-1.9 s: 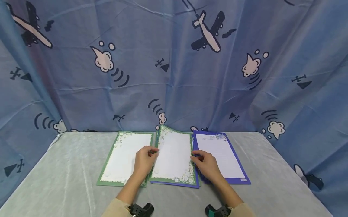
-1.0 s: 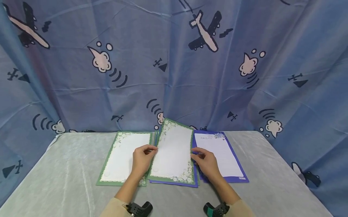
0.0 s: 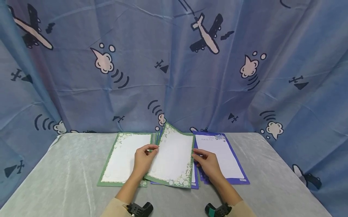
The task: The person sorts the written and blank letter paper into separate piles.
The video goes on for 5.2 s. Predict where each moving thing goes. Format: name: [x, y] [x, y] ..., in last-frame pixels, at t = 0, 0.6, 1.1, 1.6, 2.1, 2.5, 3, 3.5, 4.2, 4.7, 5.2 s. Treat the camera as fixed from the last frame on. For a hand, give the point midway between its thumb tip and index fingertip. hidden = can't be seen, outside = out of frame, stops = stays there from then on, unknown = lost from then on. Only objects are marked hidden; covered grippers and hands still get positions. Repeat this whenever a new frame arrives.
green floral-bordered letter paper: [173, 157] [175, 154] [164, 153] [145, 152] [132, 154] [132, 157] [131, 160] [130, 159] stops
left hand: [164, 148] [164, 145] [152, 146] [133, 150] [121, 150] [121, 154] [120, 155] [120, 154] [119, 153] [120, 152] [126, 144]
right hand: [198, 152] [199, 149] [190, 143] [169, 141] [157, 142] [156, 148] [155, 150] [154, 152] [151, 147] [149, 147] [152, 143]

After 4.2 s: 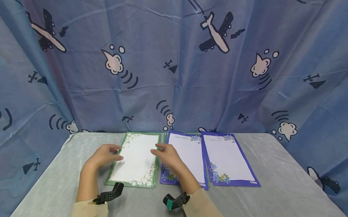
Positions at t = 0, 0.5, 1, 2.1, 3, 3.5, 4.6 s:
left hand: [128, 153] [129, 152] [135, 144] [173, 151] [174, 154] [174, 156] [172, 154]
right hand: [160, 147] [158, 147] [161, 143] [207, 151] [208, 154] stops

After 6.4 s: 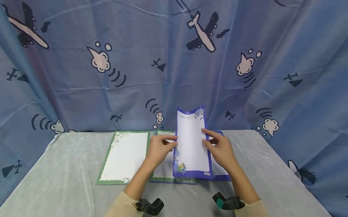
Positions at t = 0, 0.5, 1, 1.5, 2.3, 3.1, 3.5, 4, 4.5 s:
blue floral-bordered letter paper: [192, 143] [213, 136] [220, 138] [218, 141] [217, 151] [215, 155] stops
left hand: [183, 140] [203, 132] [207, 136] [207, 141] [206, 150] [205, 154] stops
right hand: [207, 135] [230, 127] [243, 127] [238, 133] [235, 142] [232, 148] stops

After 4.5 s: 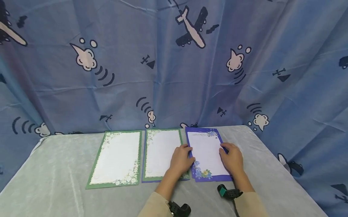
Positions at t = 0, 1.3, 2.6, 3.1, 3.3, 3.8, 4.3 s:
green floral-bordered letter paper: [164, 154] [164, 154] [165, 152] [165, 151] [166, 150] [166, 150] [162, 144]
left hand: [199, 152] [155, 148] [156, 147] [155, 146] [155, 146] [155, 144] [149, 137]
right hand: [227, 146] [227, 147] [188, 147] [190, 145] [189, 146] [189, 146] [188, 138]

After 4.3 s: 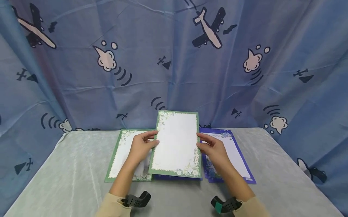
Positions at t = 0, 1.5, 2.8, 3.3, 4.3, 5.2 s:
green floral-bordered letter paper: [176, 143] [140, 130] [135, 148] [135, 152] [135, 154] [133, 155]
left hand: [164, 136] [125, 124] [126, 138] [126, 143] [126, 146] [124, 147]
right hand: [202, 138] [168, 123] [160, 141] [159, 146] [157, 149] [159, 144]

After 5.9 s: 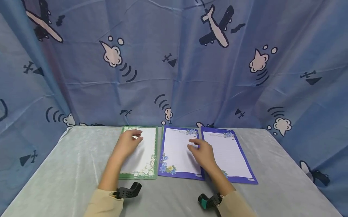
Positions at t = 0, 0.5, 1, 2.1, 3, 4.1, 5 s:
blue floral-bordered letter paper: [181, 151] [181, 151] [181, 151] [182, 149] [186, 147] [214, 142] [229, 144]
left hand: [148, 134] [169, 146] [172, 149] [172, 149] [175, 144] [206, 138] [220, 142]
right hand: [194, 143] [202, 148] [202, 150] [205, 148] [210, 143] [233, 134] [251, 135]

